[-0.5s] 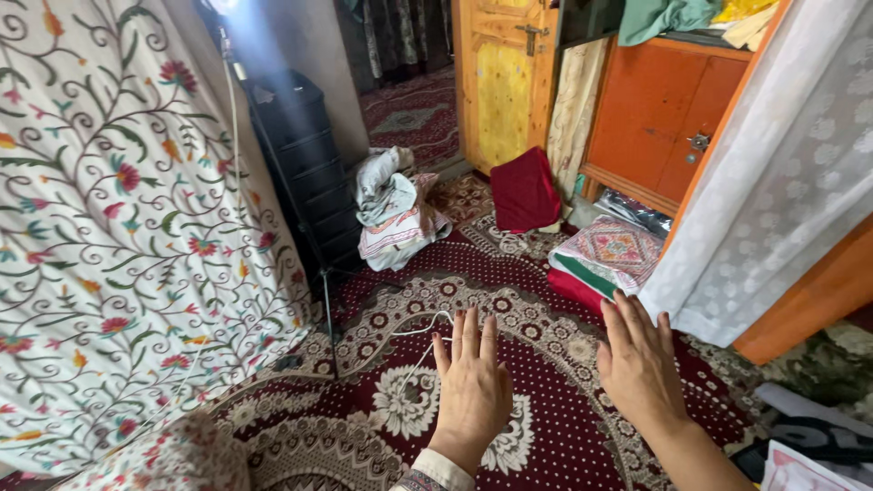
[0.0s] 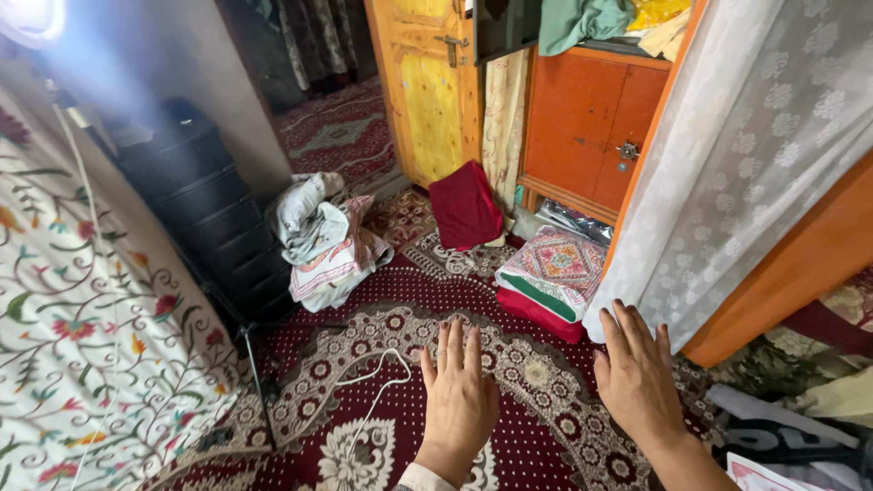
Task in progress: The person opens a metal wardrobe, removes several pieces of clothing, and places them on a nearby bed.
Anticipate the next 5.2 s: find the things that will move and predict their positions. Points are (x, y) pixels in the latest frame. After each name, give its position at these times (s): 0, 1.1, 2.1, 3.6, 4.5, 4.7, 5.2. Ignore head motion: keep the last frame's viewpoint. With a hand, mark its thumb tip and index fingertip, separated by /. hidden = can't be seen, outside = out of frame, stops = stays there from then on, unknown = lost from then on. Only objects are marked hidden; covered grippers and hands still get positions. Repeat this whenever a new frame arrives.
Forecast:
mint green garment: (582, 23) (582, 23) (582, 23) (576, 66) (477, 118) (455, 134) (408, 174)
left hand: (486, 378)/(467, 328) (544, 173)/(538, 142) (545, 82)/(542, 56) (553, 52)/(528, 35) (479, 97)/(477, 101) (448, 110)/(444, 105) (404, 145)/(394, 136)
right hand: (598, 354)/(608, 310) (608, 167)/(617, 137) (577, 79)/(582, 52) (547, 26)/(545, 24) (482, 67)/(475, 68) (460, 77)/(453, 76) (426, 165)/(402, 138)

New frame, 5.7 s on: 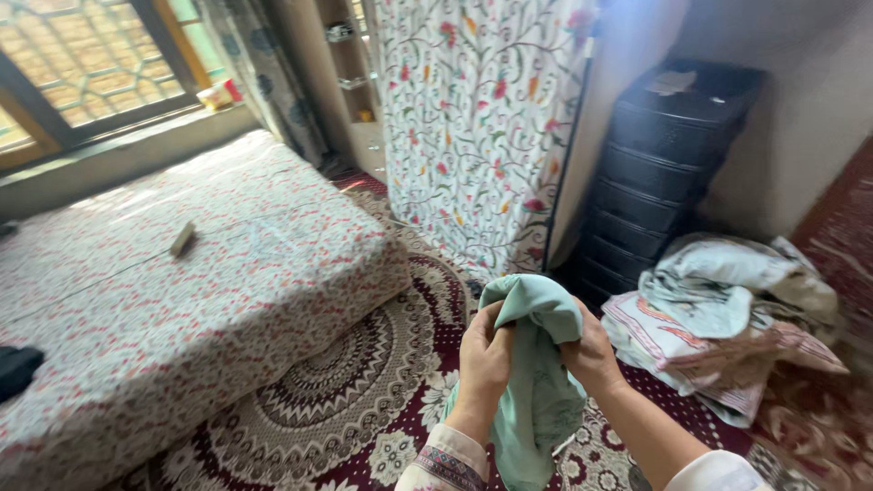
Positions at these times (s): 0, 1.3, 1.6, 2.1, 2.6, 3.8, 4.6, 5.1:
mint green garment: (532, 366) (166, 323) (54, 341) outside outside outside outside outside
left hand: (509, 323)/(513, 301) (163, 339)/(157, 333) (57, 361)/(51, 354) outside outside outside outside outside
right hand: (558, 330)/(550, 296) (190, 290)/(180, 280) (94, 296)/(86, 290) outside outside outside outside outside

